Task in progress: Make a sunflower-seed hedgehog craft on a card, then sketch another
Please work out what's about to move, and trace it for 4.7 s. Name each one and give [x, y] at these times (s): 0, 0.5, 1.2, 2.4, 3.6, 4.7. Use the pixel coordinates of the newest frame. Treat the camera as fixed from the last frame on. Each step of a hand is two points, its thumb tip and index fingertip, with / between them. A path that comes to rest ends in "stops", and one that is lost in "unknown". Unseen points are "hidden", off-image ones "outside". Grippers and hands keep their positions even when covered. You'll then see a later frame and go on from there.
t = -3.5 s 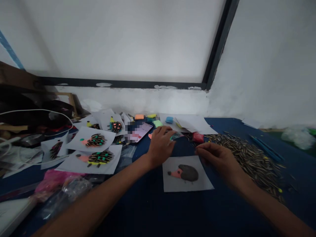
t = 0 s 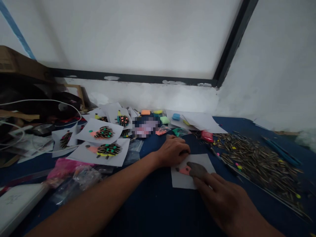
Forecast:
small plastic bag of gray clay: [170, 137] [170, 137] [170, 137] [201, 151] [206, 154] [167, 137]
left hand: [186, 153]/[188, 155] [186, 153]/[189, 154] [188, 150]/[190, 153] [197, 147]/[206, 139] [208, 160]/[213, 159] [218, 160]/[215, 178]
right hand: [209, 185]/[193, 181] [210, 187]/[196, 181] [208, 184]/[197, 182] [208, 161]/[207, 158] [208, 164]/[208, 165] [213, 159]/[215, 153]

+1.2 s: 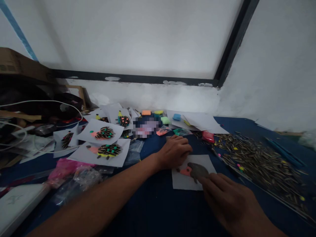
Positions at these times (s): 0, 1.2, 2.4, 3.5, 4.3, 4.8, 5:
small plastic bag of gray clay: [170, 138] [201, 152] [206, 155] [168, 138] stops
small gray clay leg piece: hidden hidden hidden [219, 158] [213, 162] [212, 170] [208, 179]
left hand: [188, 151]/[190, 154] [198, 148]/[207, 140] [209, 161]/[214, 159] [219, 161]/[216, 179] [218, 161]/[212, 170] [203, 151]/[202, 157] [185, 150]/[188, 152]
right hand: [209, 185]/[198, 184] [209, 162]/[208, 159] [209, 165]/[209, 166] [214, 160]/[216, 154] [213, 164]/[210, 159] [212, 170]/[210, 173] [210, 178]/[207, 183]

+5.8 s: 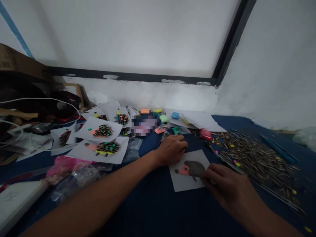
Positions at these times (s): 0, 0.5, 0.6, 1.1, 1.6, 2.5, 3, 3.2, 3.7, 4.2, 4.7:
striped sunflower seed: hidden hidden hidden hidden hidden hidden hidden [212, 143] [191, 158] stops
left hand: [185, 148]/[185, 150] [185, 148]/[185, 150] [185, 148]/[185, 150] [185, 148]/[185, 149] [185, 149]/[185, 151] [184, 152]/[185, 155] [188, 151]/[188, 155] stops
right hand: [207, 176]/[203, 180] [211, 185]/[202, 185] [215, 189]/[200, 182] [217, 196]/[202, 187] [218, 187]/[205, 181] [224, 146]/[222, 149] [224, 147]/[225, 152] [216, 143]/[213, 147] [196, 157]/[191, 159] [194, 158]/[190, 161] [194, 156]/[189, 162]

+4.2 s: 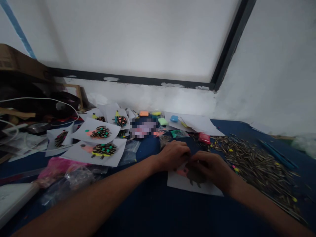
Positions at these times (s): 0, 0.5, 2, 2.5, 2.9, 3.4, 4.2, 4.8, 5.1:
striped sunflower seed: hidden hidden hidden [197, 144] [201, 145] [194, 164] [190, 163] hidden hidden
left hand: [187, 156]/[189, 158] [187, 155]/[188, 158] [183, 150]/[183, 153] [182, 149]/[182, 152] [182, 149]/[183, 152] [182, 149]/[182, 152] [189, 160]/[193, 162] [186, 162]/[192, 165] [186, 160]/[192, 164]
right hand: [192, 162]/[188, 166] [192, 160]/[187, 166] [212, 152]/[209, 151] [200, 145]/[198, 148] [203, 147]/[201, 150] [199, 165]/[192, 167] [199, 166]/[189, 168] [195, 168]/[191, 171] [194, 168]/[190, 171]

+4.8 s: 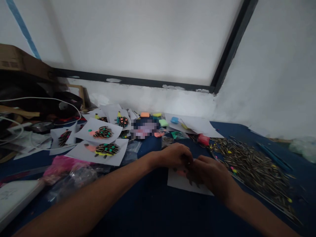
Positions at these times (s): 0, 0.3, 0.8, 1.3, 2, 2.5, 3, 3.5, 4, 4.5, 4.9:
striped sunflower seed: hidden hidden hidden hidden hidden [208, 159] [198, 168] [194, 169] stops
left hand: [186, 162]/[191, 165] [185, 161]/[191, 165] [187, 163]/[191, 167] [185, 157]/[190, 160] [186, 156]/[189, 159] stops
right hand: [194, 168]/[190, 171] [193, 168]/[190, 171] [194, 168]/[190, 169] [224, 152]/[222, 156] [226, 163]/[226, 168] [209, 158]/[206, 163] [199, 168]/[198, 172] [199, 168]/[194, 172] [197, 169]/[192, 173] [193, 169]/[197, 177] [200, 164]/[199, 169]

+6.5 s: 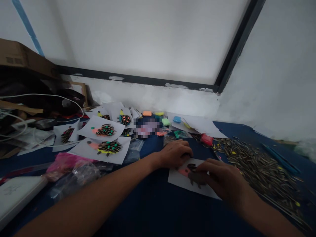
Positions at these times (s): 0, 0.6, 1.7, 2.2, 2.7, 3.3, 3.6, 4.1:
striped sunflower seed: hidden hidden hidden hidden [214, 156] [196, 173] [193, 174] [191, 175]
right hand: [199, 171]/[194, 175] [195, 170]/[198, 180] [232, 159]/[229, 160] [228, 152]/[226, 155] [216, 158]/[211, 157] [200, 170]/[195, 175] [195, 172]/[193, 176] [195, 171]/[194, 178]

